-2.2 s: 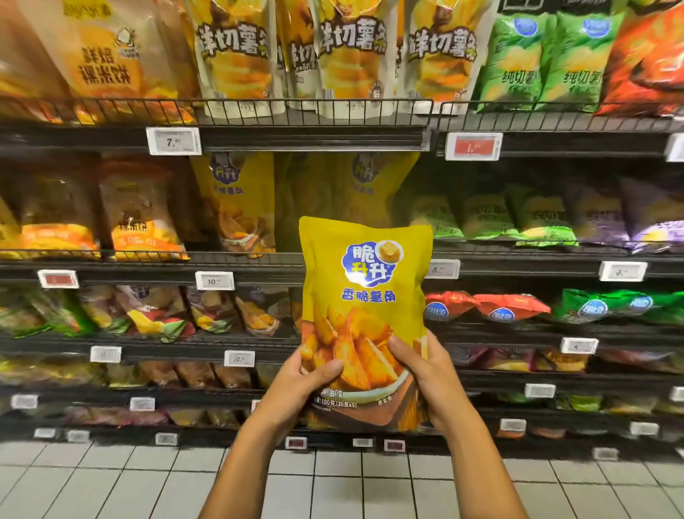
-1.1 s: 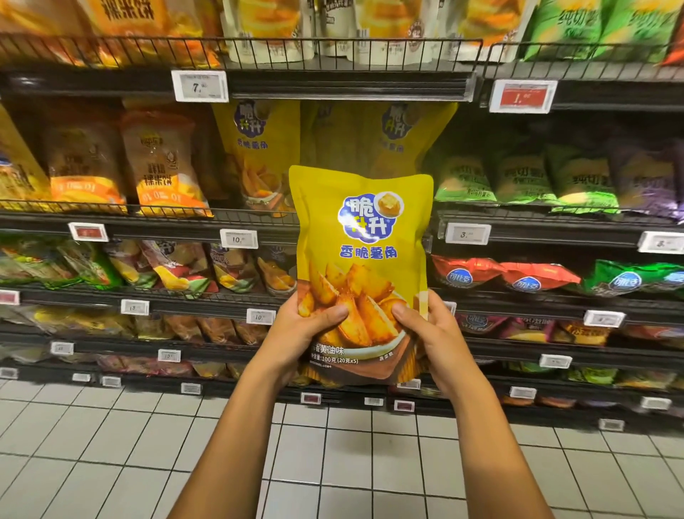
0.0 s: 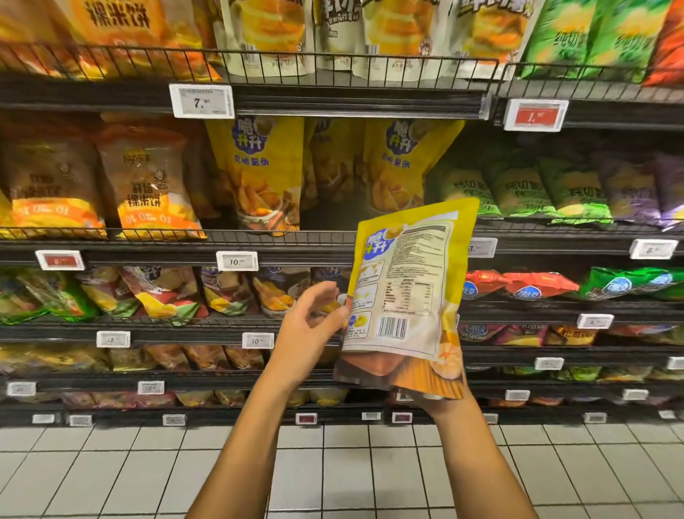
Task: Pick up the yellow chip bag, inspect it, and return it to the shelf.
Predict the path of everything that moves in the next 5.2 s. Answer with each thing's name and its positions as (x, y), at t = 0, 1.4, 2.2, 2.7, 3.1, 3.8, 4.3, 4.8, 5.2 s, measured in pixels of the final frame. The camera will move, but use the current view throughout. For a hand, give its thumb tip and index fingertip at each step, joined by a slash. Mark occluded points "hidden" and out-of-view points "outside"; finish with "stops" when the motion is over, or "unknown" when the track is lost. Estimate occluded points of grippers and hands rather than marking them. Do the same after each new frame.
yellow potato wedge chip bag: (404, 300) (396, 276) (363, 289) (372, 299) (373, 312) (369, 337) (372, 320) (364, 312) (361, 311)
left hand: (352, 312)/(343, 285) (368, 307)/(347, 270) (354, 313)/(350, 286) (342, 310)/(344, 297) (348, 360)/(340, 311) (325, 328)/(348, 305) (335, 342)/(333, 311) (338, 319)/(326, 299) (324, 303)/(328, 302)

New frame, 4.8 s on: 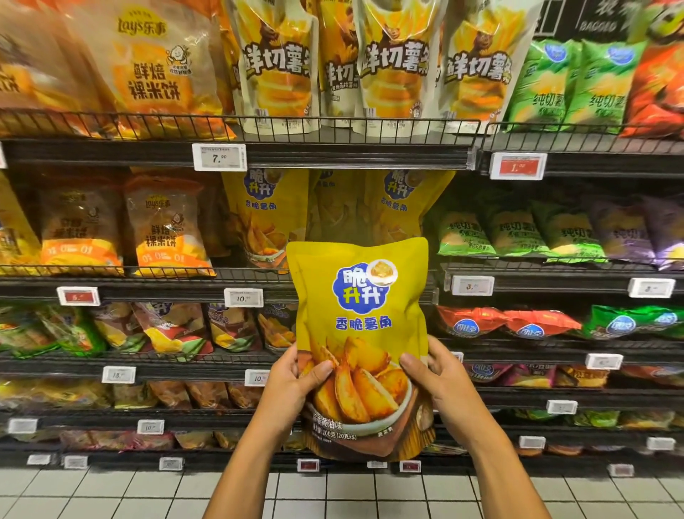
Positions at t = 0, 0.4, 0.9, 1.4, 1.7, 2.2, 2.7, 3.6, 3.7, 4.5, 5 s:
yellow potato wedge chip bag: (361, 353) (359, 352) (363, 381) (358, 362) (358, 351) (356, 342) (334, 325) (290, 317) (292, 314) (344, 276) (358, 228)
left hand: (336, 361)/(326, 340) (324, 344)/(327, 343) (330, 355)/(336, 365) (331, 358)/(323, 333) (331, 367)/(328, 336) (328, 355)/(323, 330) (304, 333)/(311, 322) (267, 323)/(276, 316) (266, 321)/(269, 309) (325, 278)/(327, 269) (336, 216)/(325, 222)
right hand: (401, 354)/(396, 335) (409, 349)/(392, 334) (404, 349)/(389, 351) (402, 357)/(387, 345) (394, 351)/(384, 338) (390, 342)/(386, 325) (360, 326)/(358, 313) (309, 345)/(311, 318) (308, 344)/(314, 320) (369, 285)/(371, 279) (379, 219)/(386, 228)

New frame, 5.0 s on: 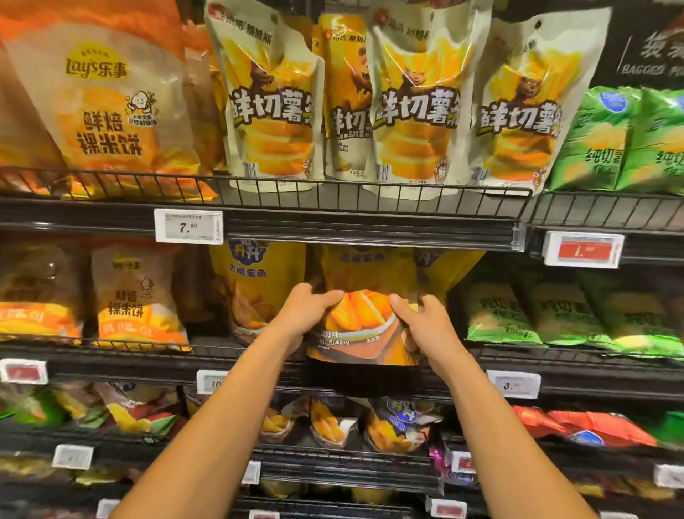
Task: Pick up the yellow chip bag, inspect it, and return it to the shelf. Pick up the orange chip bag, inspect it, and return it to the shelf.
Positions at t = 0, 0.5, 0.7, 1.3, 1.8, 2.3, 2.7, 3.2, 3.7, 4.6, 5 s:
yellow potato wedge chip bag: (366, 305) (357, 294) stops
small orange Lay's rice chip bag: (137, 294) (137, 294) (137, 294) (137, 294) (137, 294) (137, 294) (137, 294) (135, 292) (119, 300) outside outside
left hand: (339, 290)/(325, 292) (318, 311)/(319, 313) (325, 314)/(314, 318) (309, 317)/(300, 304) (146, 379)/(155, 366) outside (48, 329)/(55, 314) (109, 305)/(96, 297) (88, 320)/(80, 289) outside outside
right hand: (392, 296)/(401, 307) (383, 305)/(387, 309) (376, 318)/(376, 324) (389, 324)/(402, 306) (268, 344)/(262, 331) (138, 354)/(134, 340) (156, 313)/(195, 295) (144, 317)/(162, 310) (142, 331)/(144, 298) outside outside

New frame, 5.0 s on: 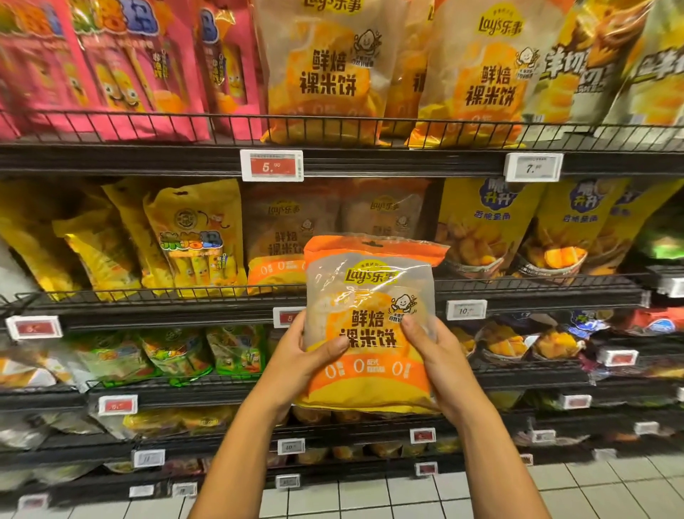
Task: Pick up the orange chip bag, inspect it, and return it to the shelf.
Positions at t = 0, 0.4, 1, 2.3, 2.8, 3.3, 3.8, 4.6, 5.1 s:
small orange Lay's rice chip bag: (370, 324) (388, 314) (411, 311) (423, 323) (419, 318) (402, 308) (421, 320) (434, 316) (433, 320)
left hand: (350, 343)/(334, 307) (374, 344)/(350, 302) (401, 333)/(381, 294) (406, 338)/(385, 304) (384, 327)/(361, 299) (383, 328)/(382, 306) (395, 314)/(367, 293) (394, 346)/(389, 304) (391, 345)/(387, 311)
right hand: (406, 317)/(396, 308) (424, 340)/(422, 317) (448, 330)/(442, 311) (457, 340)/(442, 319) (465, 321)/(443, 307) (465, 328)/(444, 297) (454, 331)/(441, 307) (444, 346)/(455, 311) (454, 339)/(466, 309)

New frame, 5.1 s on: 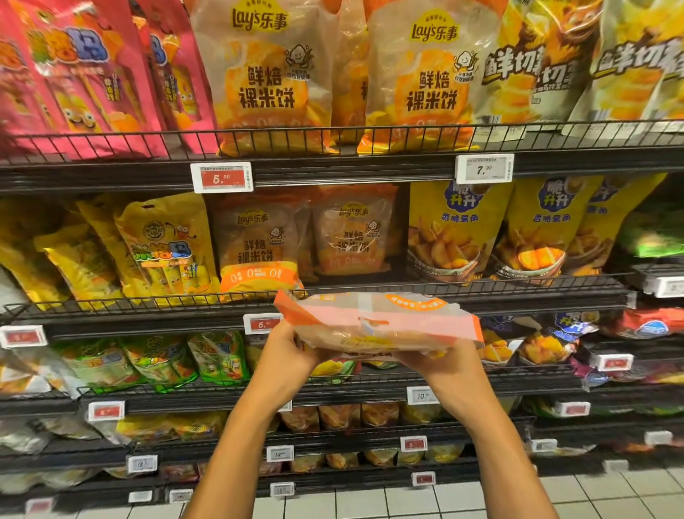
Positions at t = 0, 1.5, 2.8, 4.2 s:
small orange Lay's rice chip bag: (376, 324) (368, 341) (351, 320) (369, 319)
left hand: (338, 350)/(334, 316) (331, 315)/(335, 324) (358, 324)/(355, 299) (345, 353)/(346, 322)
right hand: (398, 343)/(402, 312) (409, 320)/(389, 325) (405, 321)/(398, 300) (404, 345)/(405, 316)

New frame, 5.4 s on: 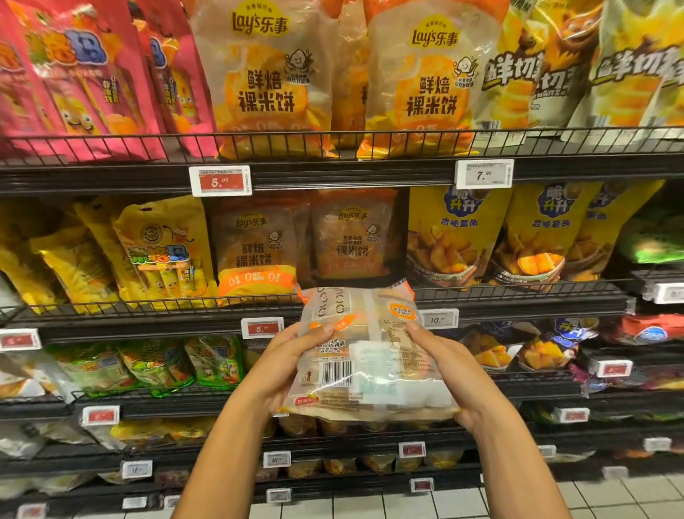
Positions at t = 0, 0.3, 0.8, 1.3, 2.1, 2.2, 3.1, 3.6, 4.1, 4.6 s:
small orange Lay's rice chip bag: (366, 351) (361, 349) (357, 331) (353, 327) (356, 273) (362, 253) (359, 247) stops
left hand: (336, 332)/(346, 323) (337, 339)/(335, 312) (347, 315)/(359, 304) (309, 314)/(300, 293) (330, 277)/(325, 265) (337, 259)/(330, 249) (333, 250)/(304, 244) (269, 247)/(270, 233) (176, 268)/(177, 253) (230, 273)/(218, 264)
right hand: (406, 328)/(389, 337) (402, 335)/(390, 338) (363, 335)/(360, 313) (357, 345)/(351, 323) (376, 281)/(382, 271) (381, 263)/(388, 253) (381, 253)/(399, 254) (337, 239)/(334, 228) (270, 250)/(278, 238) (273, 266)/(289, 276)

